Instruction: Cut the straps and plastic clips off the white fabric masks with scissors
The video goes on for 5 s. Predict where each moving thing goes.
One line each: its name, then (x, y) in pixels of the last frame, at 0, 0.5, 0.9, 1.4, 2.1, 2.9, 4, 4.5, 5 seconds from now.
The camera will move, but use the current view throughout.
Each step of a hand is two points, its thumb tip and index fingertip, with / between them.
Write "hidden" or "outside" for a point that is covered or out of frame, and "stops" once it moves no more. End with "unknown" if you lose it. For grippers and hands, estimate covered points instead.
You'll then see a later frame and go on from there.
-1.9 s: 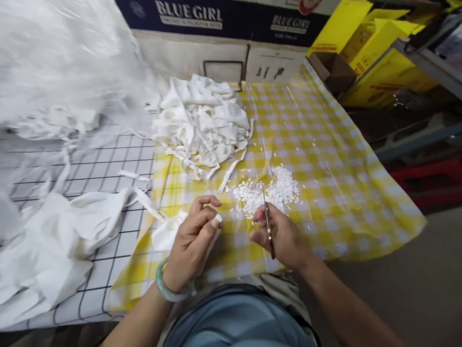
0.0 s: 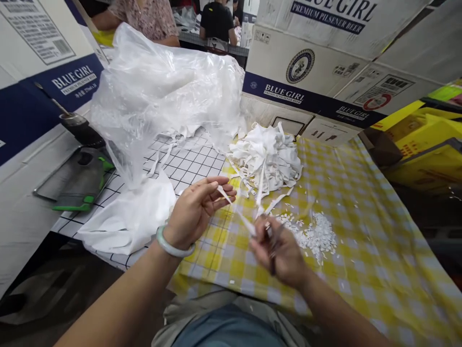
metal scissors: (271, 241) (245, 206) (239, 174) (259, 227) (258, 244) (285, 256) (250, 268) (282, 221) (266, 258)
white fabric mask with straps: (269, 147) (269, 147) (269, 147) (269, 147) (269, 147) (269, 147) (272, 158) stops
white fabric mask with straps: (217, 198) (206, 220) (212, 217) (207, 217) (218, 218) (239, 228) (195, 226) (201, 228) (222, 217)
left hand: (220, 183)/(227, 182) (222, 224)/(225, 215) (215, 235)/(221, 247) (240, 222)/(246, 233) (247, 235)/(257, 243) (276, 241)/(282, 252) (234, 217)/(238, 213) (198, 197)/(200, 198) (229, 228)/(220, 230)
right hand: (246, 243)/(259, 242) (229, 217)/(241, 213) (220, 197)/(230, 191) (245, 239)/(260, 237) (250, 259)/(269, 257) (277, 259)/(294, 275) (251, 259)/(251, 261) (271, 224)/(277, 224) (267, 252)/(268, 253)

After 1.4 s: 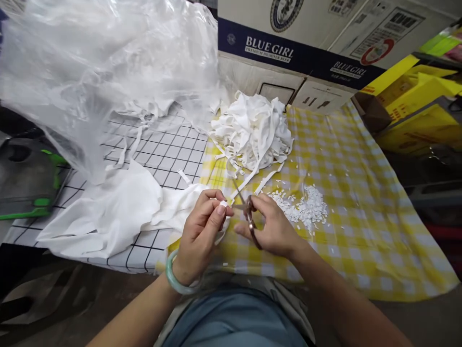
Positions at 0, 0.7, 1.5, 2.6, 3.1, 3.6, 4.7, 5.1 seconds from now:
metal scissors: (247, 209) (248, 226) (277, 233) (239, 253) (273, 199) (256, 239) (331, 48) (270, 86)
white fabric mask with straps: (260, 123) (260, 123) (260, 123) (259, 131) (260, 133) (263, 132) (279, 119) (264, 120)
white fabric mask with straps: (180, 207) (194, 207) (221, 214) (149, 224) (170, 222) (179, 210) (163, 237) (162, 232)
left hand: (223, 207)/(232, 218) (234, 219)/(244, 226) (267, 221)/(274, 231) (216, 203)/(221, 197) (175, 184)/(176, 185) (210, 215)/(200, 219) (191, 210)/(196, 213) (190, 199)/(192, 204)
right hand: (232, 224)/(249, 219) (240, 242)/(260, 238) (269, 238)/(287, 249) (241, 242)/(239, 246) (260, 204)/(267, 203) (257, 234)/(257, 235) (291, 73)/(308, 73) (274, 96)/(280, 93)

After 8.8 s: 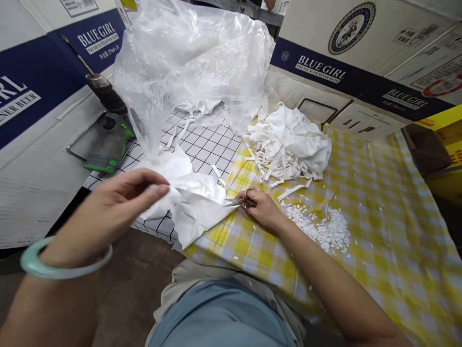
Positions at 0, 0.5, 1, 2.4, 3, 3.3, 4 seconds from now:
metal scissors: (244, 199) (249, 213) (265, 182) (270, 220) (279, 236) (278, 239) (280, 240)
white fabric mask with straps: (199, 207) (201, 187) (216, 189) (236, 192) (235, 199) stops
left hand: (174, 186)/(170, 182) (235, 187)/(240, 191) (232, 207)/(235, 216) (269, 201)/(276, 216) (272, 217)/(274, 234) (273, 219)/(277, 237) (277, 224)/(279, 240)
right hand: (240, 207)/(238, 205) (230, 213)/(235, 210) (237, 197)/(243, 192) (256, 225)/(263, 218) (268, 250)/(287, 251) (269, 250)/(289, 253) (270, 248)/(290, 255)

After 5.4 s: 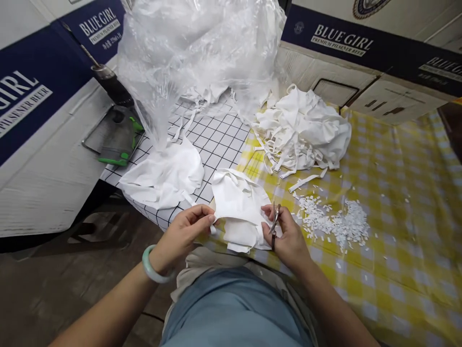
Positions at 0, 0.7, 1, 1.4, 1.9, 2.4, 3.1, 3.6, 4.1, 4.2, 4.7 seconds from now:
metal scissors: (274, 225) outside (273, 150) (215, 168) (277, 187) (306, 180) (311, 228) (309, 233) (311, 234) (313, 235) (334, 242)
white fabric mask with straps: (240, 207) (325, 90) (310, 115) stops
white fabric mask with straps: (166, 176) (166, 176) (157, 176) (183, 178) (226, 199) (223, 187) (221, 201) (221, 202) (221, 202) (222, 203) (229, 209)
left hand: (217, 214)/(216, 221) (335, 75)/(342, 72) (199, 180)/(204, 171) (175, 161)/(188, 147) (246, 161)/(246, 165) (275, 202)/(278, 212) (306, 212)/(309, 222) (308, 218)/(309, 227) (313, 221)/(312, 230) (318, 223)/(314, 232) (332, 237)/(328, 244)
right hand: (265, 227)/(269, 219) (391, 26)/(430, 10) (263, 148)/(273, 146) (214, 177)/(214, 169) (261, 181)/(276, 175) (275, 193)/(289, 182) (295, 232)/(314, 235) (291, 239)/(315, 247) (294, 238)/(317, 250) (297, 238)/(319, 253) (318, 241)/(337, 259)

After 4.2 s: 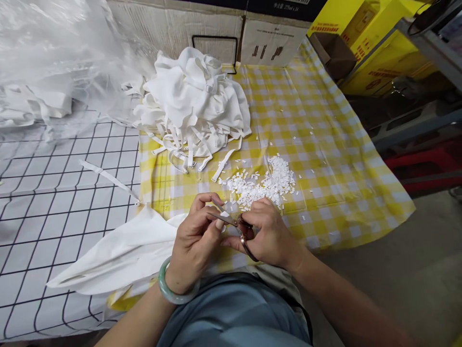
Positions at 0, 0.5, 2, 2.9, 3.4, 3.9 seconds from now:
metal scissors: (238, 225) (282, 211) hidden hidden (210, 217) (232, 207)
white fabric mask with straps: (123, 254) (158, 250) hidden hidden (125, 255) (151, 241)
left hand: (224, 220)/(226, 231) (251, 218)/(252, 226) (70, 287)/(139, 275) (157, 219)/(174, 228) (213, 207)/(224, 218) (221, 207)/(230, 219)
right hand: (220, 242)/(250, 238) (249, 224)/(272, 228) (6, 234)/(59, 198) (180, 242)/(202, 218) (218, 233)/(247, 222) (222, 231)/(251, 224)

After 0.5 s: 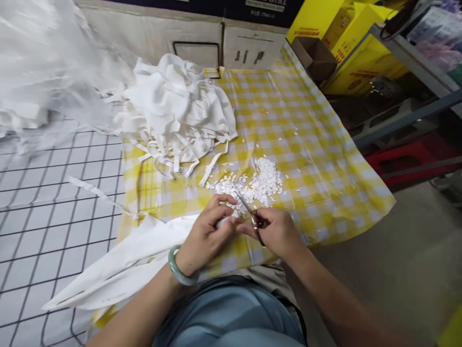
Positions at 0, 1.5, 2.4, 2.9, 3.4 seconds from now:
metal scissors: (253, 216) hidden hidden (169, 228) (191, 216)
white fabric mask with straps: (130, 262) hidden hidden (89, 271) (120, 254)
left hand: (239, 221)/(240, 230) (34, 309)/(110, 290) (136, 229)/(155, 237) (198, 213)/(209, 224) (206, 213)/(216, 224)
right hand: (238, 227)/(261, 230) outside/(20, 215) (164, 250)/(188, 225) (206, 239)/(236, 226) (210, 237)/(240, 228)

